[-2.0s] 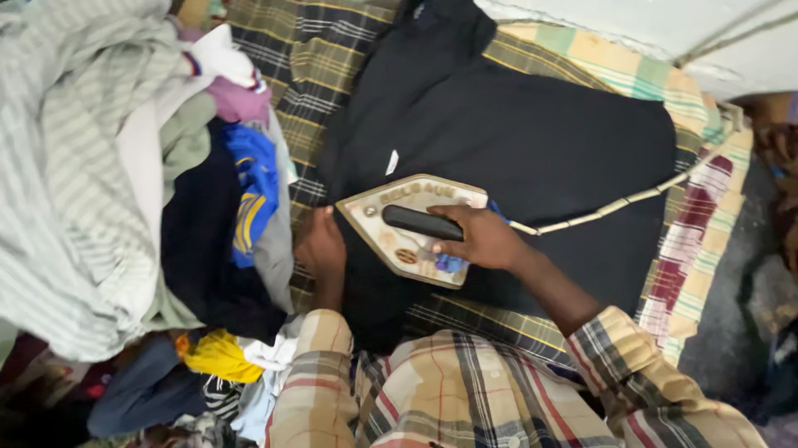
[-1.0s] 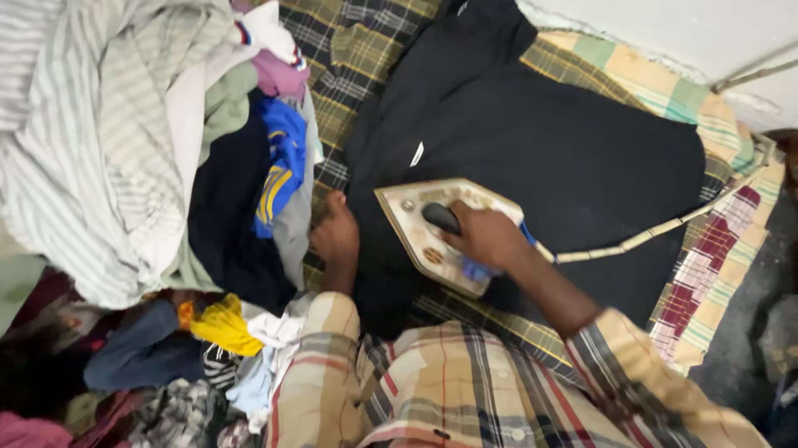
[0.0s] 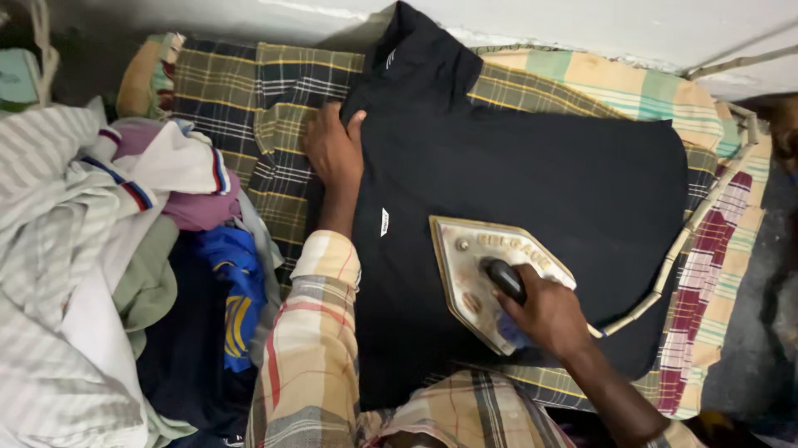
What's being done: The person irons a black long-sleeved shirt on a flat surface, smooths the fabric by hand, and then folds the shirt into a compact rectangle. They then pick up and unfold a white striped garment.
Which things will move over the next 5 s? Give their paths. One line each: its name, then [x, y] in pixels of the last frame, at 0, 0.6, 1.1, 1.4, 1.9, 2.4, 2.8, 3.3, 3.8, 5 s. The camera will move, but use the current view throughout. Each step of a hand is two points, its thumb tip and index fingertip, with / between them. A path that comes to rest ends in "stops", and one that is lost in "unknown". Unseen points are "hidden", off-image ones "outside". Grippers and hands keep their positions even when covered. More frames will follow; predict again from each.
metal clothes iron with black handle: [496, 280] [438, 194] [500, 255] [484, 223] [434, 192] [529, 209] [537, 218] [550, 175] [595, 162] [529, 311]
black long-sleeved shirt: [505, 234] [501, 238] [493, 216] [493, 217] [495, 238] [499, 229] [488, 221] stops
left hand: [364, 111]/[337, 105] [352, 131]/[333, 96] [434, 103]/[421, 90] [413, 80]/[404, 76] [360, 96]/[343, 93] [444, 92]/[438, 75] [486, 91]/[479, 79] [476, 170]/[467, 130] [475, 171]/[465, 131] [399, 299]/[387, 269]
right hand: [499, 292]/[516, 274] [430, 189]/[453, 172] [500, 260]/[523, 252] [487, 221]/[511, 213] [426, 198]/[438, 171] [546, 204]/[564, 193] [557, 212]/[573, 207] [582, 166]/[599, 155] [631, 153]/[646, 138] [546, 346]/[552, 318]

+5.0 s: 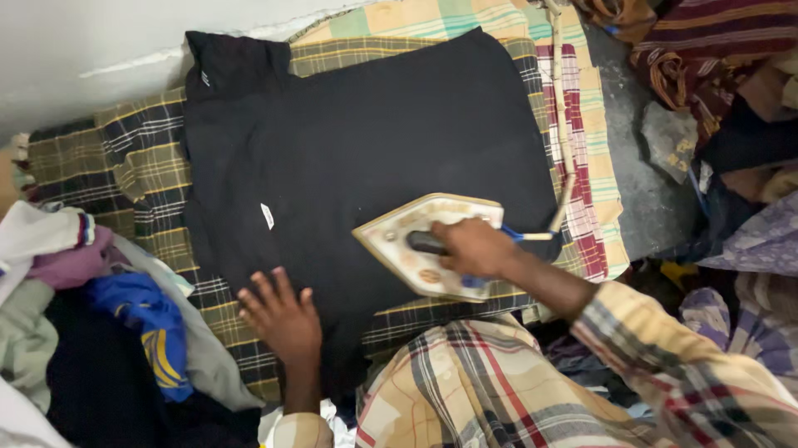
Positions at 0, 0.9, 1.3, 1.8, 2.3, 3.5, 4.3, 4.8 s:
metal clothes iron with black handle: [436, 245] [375, 279] [326, 269] [401, 245] [535, 212] [556, 132] [579, 168] [579, 168]
black long-sleeved shirt: [368, 180] [356, 170] [361, 174] [355, 184] [349, 177] [363, 187] [358, 181] [341, 181]
left hand: [313, 291]/[286, 270] [234, 298]/[238, 313] [245, 292]/[249, 304] [238, 296]/[240, 313] [239, 300]/[241, 313] [282, 277]/[247, 266] [282, 370]/[269, 376] [188, 324]/[176, 300]
right hand: [443, 264]/[440, 238] [416, 260]/[417, 244] [353, 270]/[352, 250] [412, 255]/[414, 234] [550, 215]/[563, 206] [573, 120]/[578, 118] [499, 254]/[503, 220] [512, 219]/[512, 215]

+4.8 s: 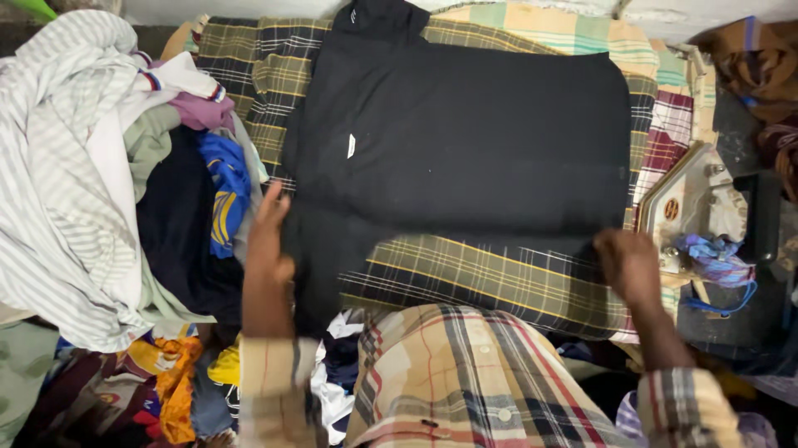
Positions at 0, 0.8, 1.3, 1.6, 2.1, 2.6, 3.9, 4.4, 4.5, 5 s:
black long-sleeved shirt: [451, 147] [470, 134] [472, 135] [472, 128] [471, 134] [467, 132] [469, 129] [461, 129] stops
left hand: [284, 208]/[281, 189] [320, 182]/[305, 183] [360, 202]/[333, 205] [358, 168]/[359, 170] [338, 157]/[312, 153] [338, 140]/[322, 134] [309, 185]/[305, 196] [370, 183]/[350, 167] [409, 194]/[389, 161] [366, 183]/[376, 185]
right hand: [599, 245]/[600, 241] [606, 176]/[620, 181] [595, 169]/[613, 155] [583, 166]/[595, 156] [576, 167]/[593, 161] [579, 164]/[595, 166] [502, 205]/[525, 175] [467, 213]/[490, 169] [432, 220]/[446, 172] [470, 104]/[482, 76]

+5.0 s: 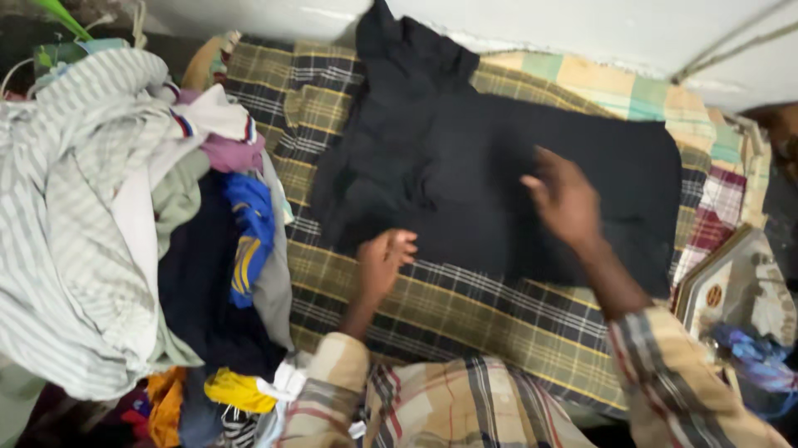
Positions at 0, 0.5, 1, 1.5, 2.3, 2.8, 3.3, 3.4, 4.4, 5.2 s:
black long-sleeved shirt: [493, 184] [503, 183] [481, 164] [496, 179] [496, 182] [497, 184] [508, 186] [516, 189] [503, 189] [507, 183]
left hand: [402, 237]/[409, 236] [409, 211]/[417, 218] [392, 215]/[408, 207] [326, 206]/[380, 221] [373, 216]/[374, 220] [366, 220]/[360, 228] [365, 218]/[363, 229] [372, 216]/[366, 228] [451, 175]/[440, 175] [509, 219]/[509, 216]
right hand: [528, 181]/[544, 153] [376, 39]/outside [640, 108]/[667, 86] [648, 241]/[658, 214] [662, 247]/[657, 235] [633, 233]/[668, 218] [669, 239]/[706, 231] [632, 230]/[653, 217] [479, 273]/[480, 254] [585, 266]/[596, 266]

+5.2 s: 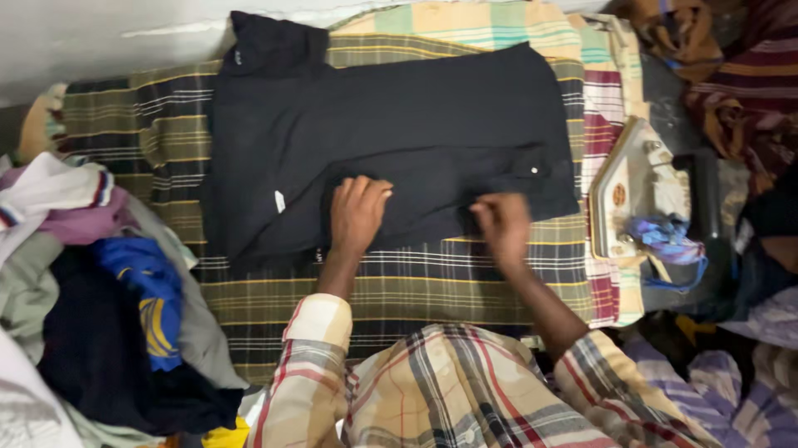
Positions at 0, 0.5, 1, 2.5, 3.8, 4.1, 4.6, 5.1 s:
metal clothes iron with black handle: [648, 194] [648, 194] [648, 194] [648, 194] [540, 212] [393, 235] [328, 193] [353, 221]
black long-sleeved shirt: [389, 152] [393, 147] [392, 148] [369, 154] stops
left hand: [387, 189]/[385, 186] [479, 186]/[475, 173] [493, 181]/[485, 176] [381, 220]/[359, 183] [372, 204]/[348, 162] [300, 236]/[280, 201] [272, 234]/[264, 207] [268, 235]/[257, 205]
right hand: [474, 205]/[483, 201] [543, 188]/[561, 180] [550, 178]/[560, 175] [514, 151]/[535, 133] [580, 231]/[584, 230] [406, 244]/[414, 242] [333, 195]/[338, 193] [358, 222]/[366, 214]

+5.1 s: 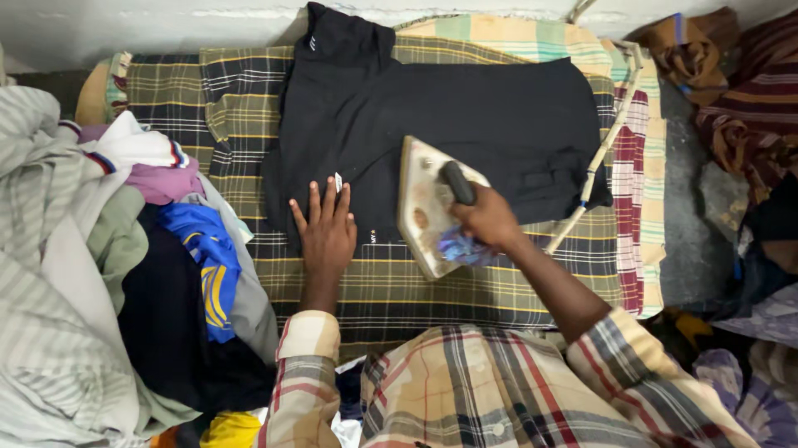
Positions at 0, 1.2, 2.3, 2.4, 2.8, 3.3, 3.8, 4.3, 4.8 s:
metal clothes iron with black handle: [445, 208] [508, 212] [487, 217] [504, 212] [580, 195] [562, 180] [502, 204] [475, 194] [475, 194]
left hand: [350, 215]/[344, 185] [355, 215]/[350, 183] [340, 205]/[329, 208] [340, 205]/[328, 208] [338, 203]/[327, 206] [403, 202]/[390, 173] [415, 202]/[405, 164] [409, 199]/[401, 165] [392, 195]/[381, 161]
right hand: [453, 209]/[456, 202] [526, 230]/[521, 221] [492, 228]/[494, 218] [516, 221]/[518, 213] [601, 190]/[603, 194] [583, 184]/[588, 184] [516, 216]/[516, 210] [567, 211]/[591, 197] [554, 182]/[591, 140]

